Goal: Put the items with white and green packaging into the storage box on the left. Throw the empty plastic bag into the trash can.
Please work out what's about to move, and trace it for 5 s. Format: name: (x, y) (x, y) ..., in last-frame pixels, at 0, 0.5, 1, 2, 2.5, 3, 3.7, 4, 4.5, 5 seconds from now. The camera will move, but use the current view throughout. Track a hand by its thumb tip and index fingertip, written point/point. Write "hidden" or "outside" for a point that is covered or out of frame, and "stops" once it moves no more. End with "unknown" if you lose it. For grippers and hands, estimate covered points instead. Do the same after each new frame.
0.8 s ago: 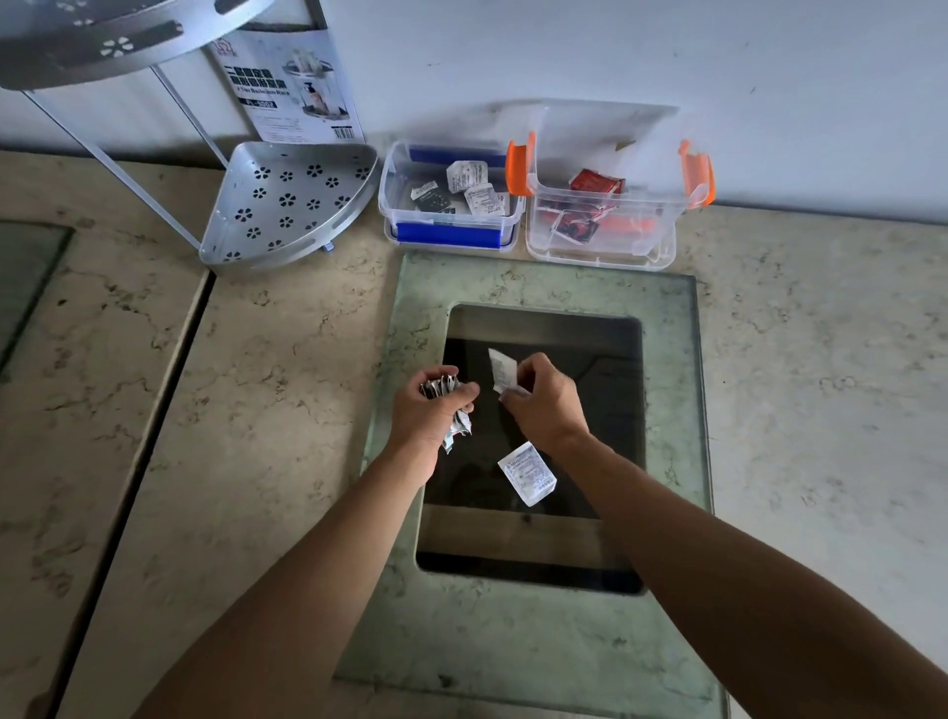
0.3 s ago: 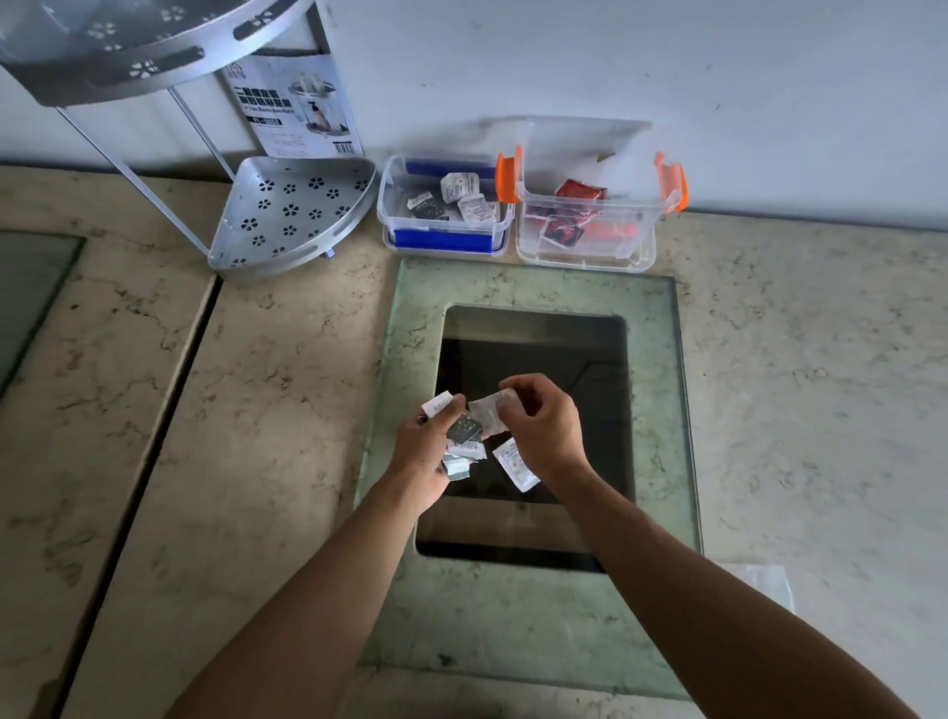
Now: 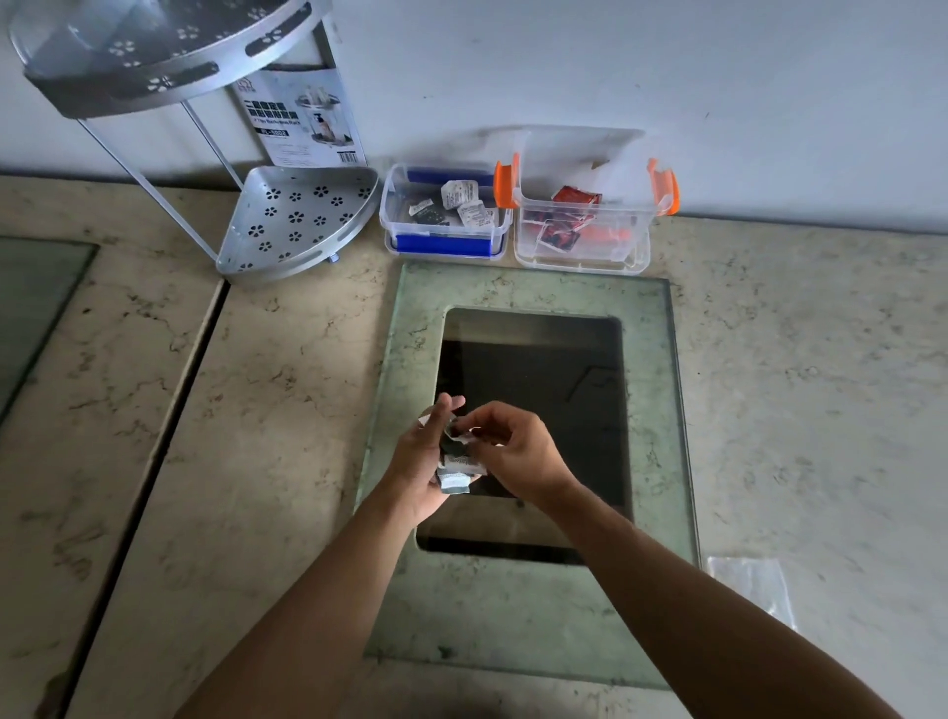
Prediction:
bunch of white and green packets: (456, 461) (455, 448) (457, 454) (438, 188) (438, 202) (454, 203) (454, 203) (454, 203) hidden hidden
small white packet: (515, 450) (513, 437) (473, 446) hidden hidden hidden hidden hidden hidden hidden
empty clear plastic bag: (754, 587) (754, 587) (754, 587) (754, 587) (754, 587) (754, 587) (754, 587) (754, 587) (733, 635) (760, 658)
left hand: (458, 401)/(470, 408) (464, 435)/(459, 417) (467, 396)/(467, 407) (425, 178)/(424, 179) (413, 186)/(425, 188) (419, 166)/(424, 171) (640, 428)/(634, 417) (755, 554)/(747, 539) (735, 612)/(738, 573) (760, 643)/(761, 644)
right hand: (475, 443)/(461, 429) (514, 438)/(526, 440) (490, 436)/(471, 419) (439, 172)/(449, 189) (461, 197)/(461, 205) (474, 180)/(488, 171) (720, 438)/(735, 414) (844, 614)/(855, 594) (787, 664)/(789, 650) outside/(804, 704)

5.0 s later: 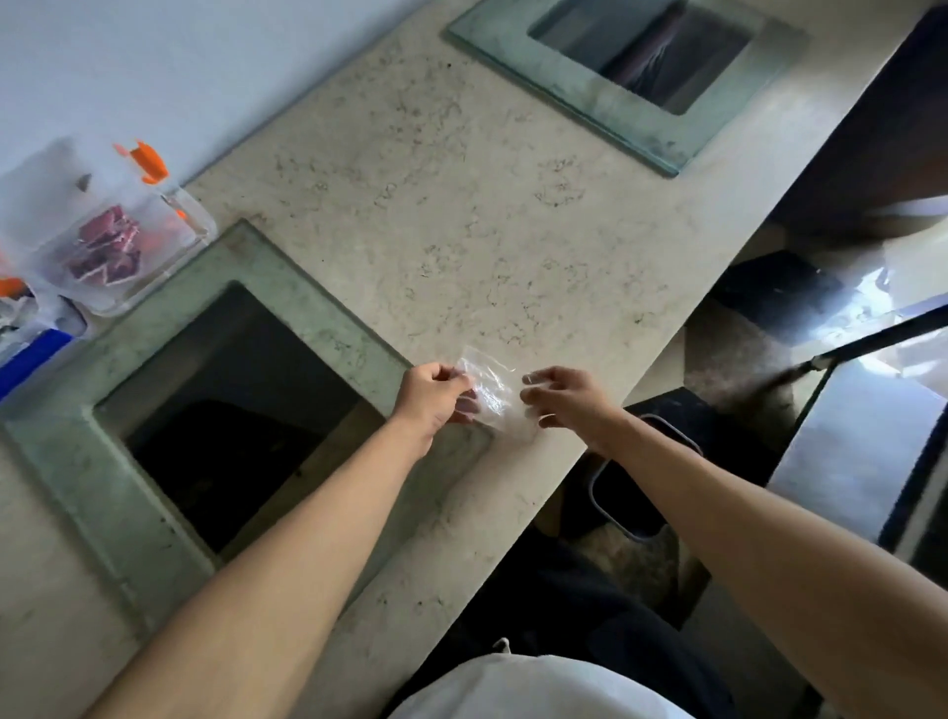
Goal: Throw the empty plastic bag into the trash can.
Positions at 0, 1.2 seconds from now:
empty clear plastic bag: (493, 390) (649, 486)
left hand: (468, 384)/(468, 384) (633, 469)/(638, 471)
right hand: (522, 398)/(524, 387) (668, 496)/(667, 498)

